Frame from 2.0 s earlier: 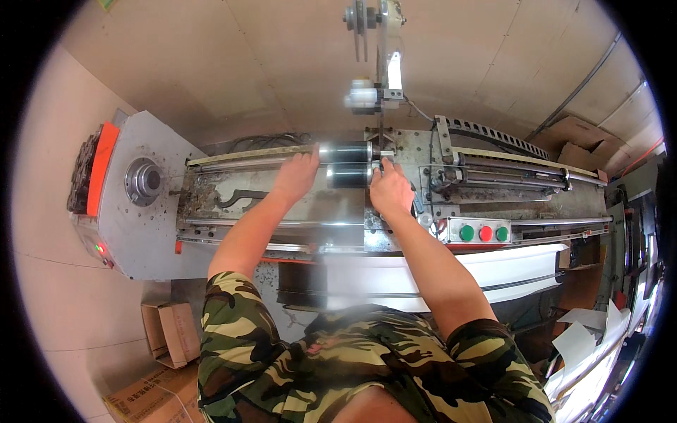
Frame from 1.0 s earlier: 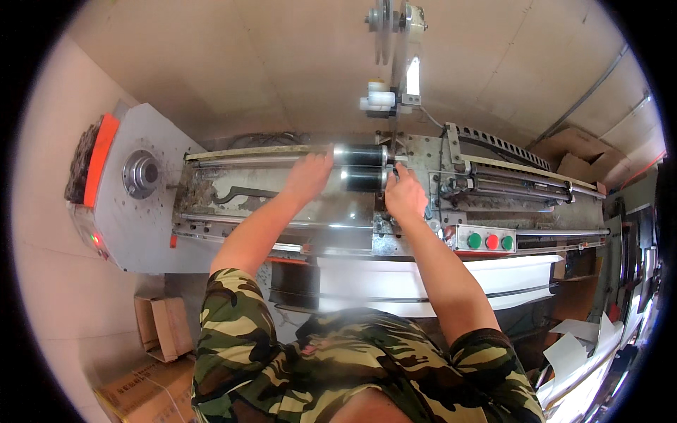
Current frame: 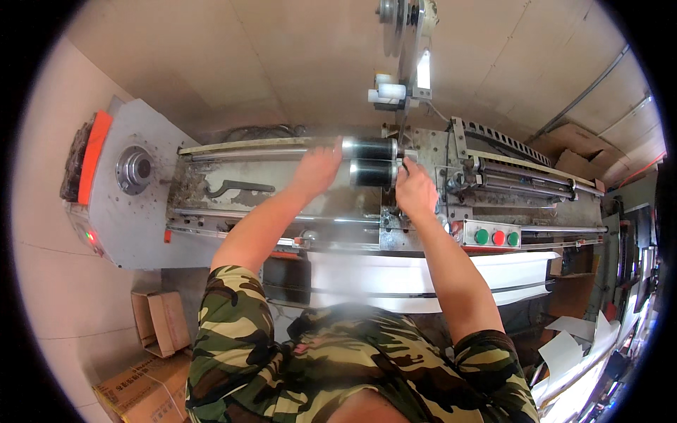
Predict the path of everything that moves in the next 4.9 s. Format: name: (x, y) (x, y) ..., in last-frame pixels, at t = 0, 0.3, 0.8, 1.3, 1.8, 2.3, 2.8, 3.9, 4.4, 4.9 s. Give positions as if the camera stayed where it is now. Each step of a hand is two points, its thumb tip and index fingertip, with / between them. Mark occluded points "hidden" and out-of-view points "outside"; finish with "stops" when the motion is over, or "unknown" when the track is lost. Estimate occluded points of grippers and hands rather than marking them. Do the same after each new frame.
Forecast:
thin dark rod: (319, 160) (316, 162) (309, 162) (305, 164) (302, 163) (300, 162) (299, 163) (303, 165) (305, 167) (315, 167)
left hand: (329, 164)/(336, 138) (332, 164)/(337, 139) (337, 163)/(342, 139) (342, 164)/(345, 139) (340, 164)/(346, 140) (343, 165)/(348, 140) (341, 169)/(347, 142) (341, 169)/(346, 144) (348, 170)/(354, 145) (366, 167)/(372, 145)
right hand: (404, 170)/(406, 161) (405, 169)/(407, 160) (408, 169)/(410, 160) (410, 169)/(413, 160) (412, 170)/(415, 162) (414, 170)/(415, 162) (413, 171)/(414, 163) (410, 176)/(406, 166) (420, 177)/(416, 167) (437, 176)/(438, 167)

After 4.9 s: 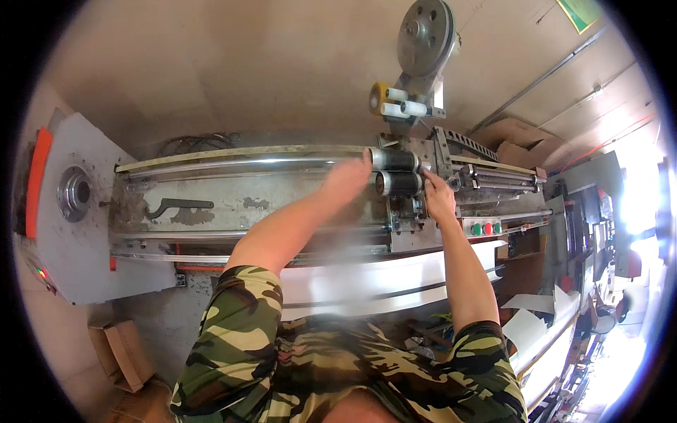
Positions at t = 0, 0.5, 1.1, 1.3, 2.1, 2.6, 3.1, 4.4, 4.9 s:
thin dark rod: (301, 174) (321, 170) (340, 206) (328, 232) (379, 288) (396, 295) (394, 282) hidden hidden
left hand: (358, 173)/(365, 151) (367, 182)/(372, 162) (217, 205)/(216, 203) (191, 244)/(191, 241) (237, 306)/(236, 302) (262, 313)/(261, 310) (315, 287)/(309, 282) unknown
right hand: (428, 180)/(426, 172) (375, 181)/(368, 163) (470, 208)/(470, 199) (476, 229)/(476, 219) (487, 261)/(489, 254) (488, 270)/(491, 264) (421, 283)/(423, 275) (519, 272)/(525, 264) (564, 335)/(569, 336)

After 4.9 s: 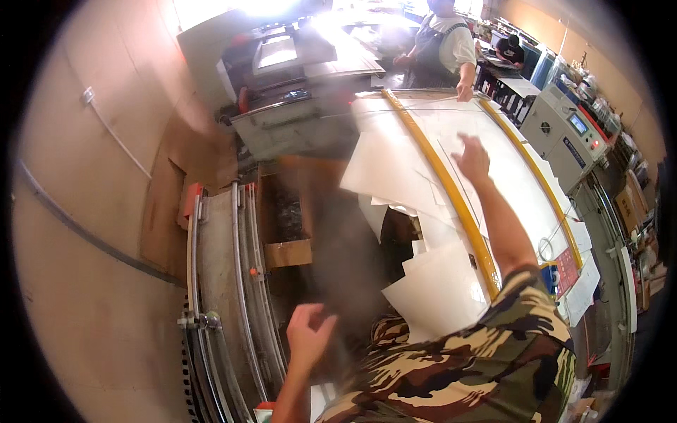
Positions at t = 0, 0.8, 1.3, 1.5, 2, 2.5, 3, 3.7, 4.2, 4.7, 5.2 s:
thin dark rod: hidden hidden (114, 405) outside outside outside outside outside outside outside outside
left hand: (333, 318)/(322, 309) (296, 333)/(282, 329) outside outside outside outside outside outside outside outside outside
right hand: (447, 159)/(451, 144) (242, 25)/(250, 46) unknown

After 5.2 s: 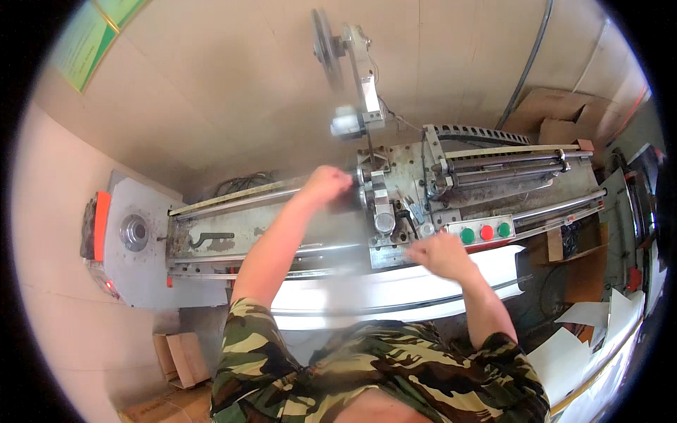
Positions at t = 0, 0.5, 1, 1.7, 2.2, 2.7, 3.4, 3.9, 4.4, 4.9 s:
thin dark rod: (455, 243) (437, 185) (428, 177) (410, 174) (396, 182) (396, 180) (396, 178) (402, 179) (398, 178) (387, 182)
left hand: (347, 183)/(345, 188) (346, 186)/(347, 185) (341, 191)/(339, 190) (348, 190)/(343, 184) (351, 204)/(348, 191) (349, 199)/(348, 189) (348, 199)/(350, 188) (356, 199)/(357, 189) (352, 198)/(352, 189) (349, 197)/(350, 188)
right hand: (406, 254)/(411, 252) (388, 192)/(391, 193) (381, 184)/(385, 182) (401, 178)/(407, 179) (395, 183)/(388, 161) (326, 399)/(279, 405) outside (486, 229)/(489, 208) (513, 239)/(520, 228) (443, 265)/(458, 236)

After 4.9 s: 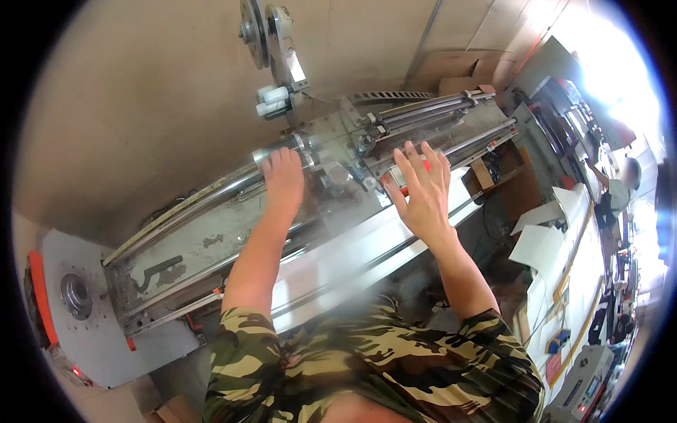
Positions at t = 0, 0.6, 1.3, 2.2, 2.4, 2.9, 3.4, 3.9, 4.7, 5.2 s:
thin dark rod: (323, 145) (287, 157) (249, 172) (256, 172) (255, 176) (252, 193) (248, 201) (264, 168) (268, 164) (244, 175)
left hand: (292, 167)/(292, 159) (239, 189)/(239, 183) (233, 186)/(231, 180) (142, 224)/(148, 226) (140, 227)/(146, 230) (135, 237)/(141, 238) (137, 245)/(142, 247) (228, 200)/(228, 178) (236, 196)/(235, 175) (194, 215)/(184, 179)
right hand: (396, 183)/(399, 153) (336, 236)/(330, 224) (394, 232)/(386, 220) (273, 222)/(259, 210) (280, 227)/(260, 217) (272, 227)/(258, 220) (267, 233)/(260, 228) (293, 225)/(278, 202) (303, 195)/(306, 163) (258, 178)/(275, 157)

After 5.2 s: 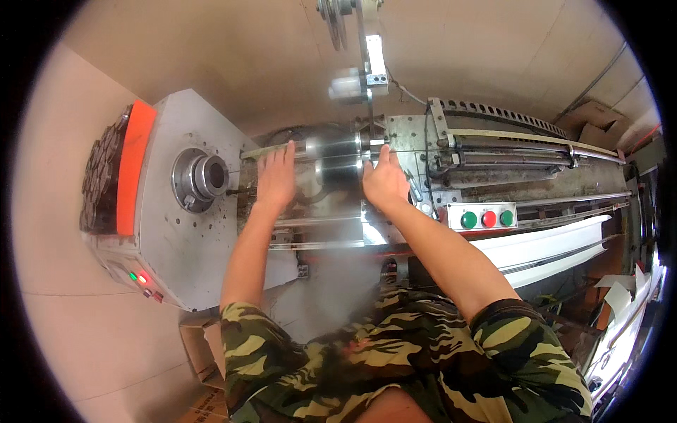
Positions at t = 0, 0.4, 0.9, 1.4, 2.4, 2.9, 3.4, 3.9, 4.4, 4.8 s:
left hand: (293, 176)/(292, 141) (301, 166)/(303, 142) (301, 166)/(305, 144) (304, 168)/(309, 144) (311, 167)/(316, 143) (313, 167)/(318, 143) (316, 167)/(321, 144) (308, 169)/(314, 146) stops
right hand: (368, 163)/(389, 147) (369, 163)/(391, 146) (369, 163)/(391, 147) (372, 162)/(393, 147) (378, 160)/(399, 147) (379, 160)/(401, 147) (380, 159)/(403, 146) (374, 162)/(397, 147) stops

